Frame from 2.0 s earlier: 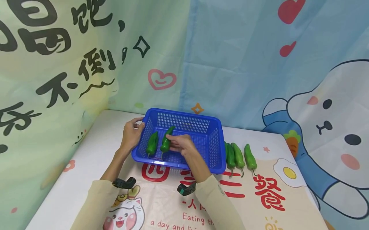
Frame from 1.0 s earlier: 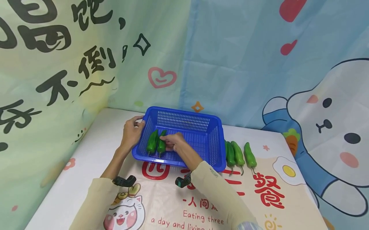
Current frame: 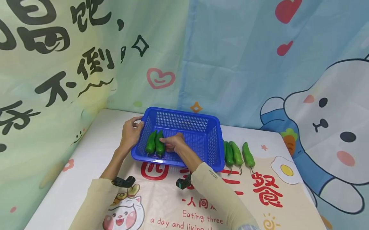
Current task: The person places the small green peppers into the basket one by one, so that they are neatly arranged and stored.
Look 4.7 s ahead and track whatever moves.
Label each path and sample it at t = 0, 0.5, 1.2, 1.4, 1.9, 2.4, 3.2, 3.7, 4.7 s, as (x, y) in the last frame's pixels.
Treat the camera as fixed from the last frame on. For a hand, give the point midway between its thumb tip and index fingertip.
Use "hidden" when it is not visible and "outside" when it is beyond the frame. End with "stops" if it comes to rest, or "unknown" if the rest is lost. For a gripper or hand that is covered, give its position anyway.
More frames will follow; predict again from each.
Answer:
right hand: (174, 137) (179, 137) (188, 135) (191, 134) (203, 133) (218, 132) (241, 136) (256, 143) (255, 152)

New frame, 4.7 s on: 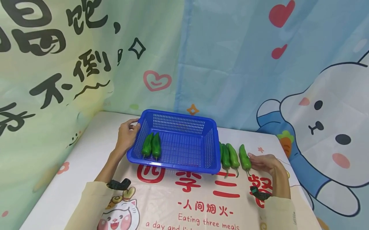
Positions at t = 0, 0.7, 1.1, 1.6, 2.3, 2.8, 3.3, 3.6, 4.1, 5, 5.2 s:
light green pepper: (244, 158) (243, 158) (243, 158) (243, 158) (244, 156) (244, 154) (242, 150) (239, 146) (232, 143) (222, 140) (220, 139)
right hand: (252, 154) (250, 153) (250, 155) (254, 155) (251, 153) (249, 151) (247, 147) (248, 144) (240, 140) (228, 137) (226, 136)

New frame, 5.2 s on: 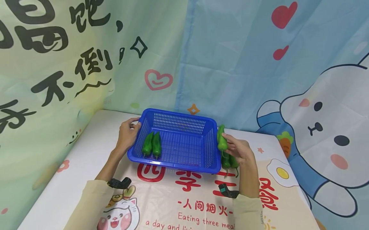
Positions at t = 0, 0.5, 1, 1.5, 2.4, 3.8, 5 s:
light green pepper: (221, 139) (217, 137) (210, 135) (205, 135) (195, 136) (180, 139) (168, 141)
right hand: (226, 136) (222, 134) (217, 134) (212, 134) (201, 135) (186, 138) (176, 139)

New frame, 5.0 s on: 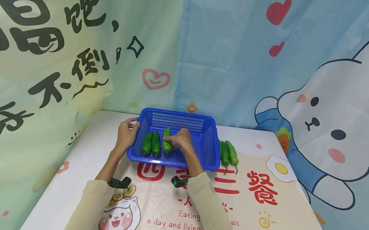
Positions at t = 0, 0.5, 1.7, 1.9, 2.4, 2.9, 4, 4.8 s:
right hand: (174, 138) (172, 137) (170, 139) (170, 139) (176, 138) (182, 137) (200, 136) (221, 136)

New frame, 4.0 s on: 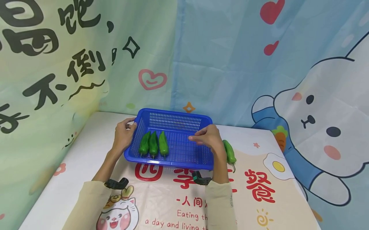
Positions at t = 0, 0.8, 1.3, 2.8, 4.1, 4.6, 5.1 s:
light green pepper with curved stem: (229, 152) (229, 152) (229, 152) (229, 152) (232, 151) (231, 145) (228, 143)
right hand: (197, 135) (218, 135) (234, 143) (235, 150) (235, 148) (236, 143) (233, 140)

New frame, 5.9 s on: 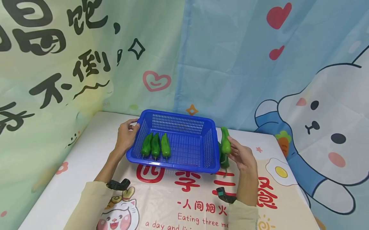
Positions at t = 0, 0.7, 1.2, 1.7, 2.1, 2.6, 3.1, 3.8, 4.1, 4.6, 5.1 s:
light green pepper with curved stem: (225, 141) (217, 139) (210, 136) (202, 136) (196, 136) (189, 138) (184, 140) (180, 142) (178, 143) (176, 147) (175, 148)
right hand: (231, 139) (224, 137) (216, 135) (210, 135) (202, 135) (196, 137) (191, 138) (185, 141) (184, 143) (182, 143) (180, 143)

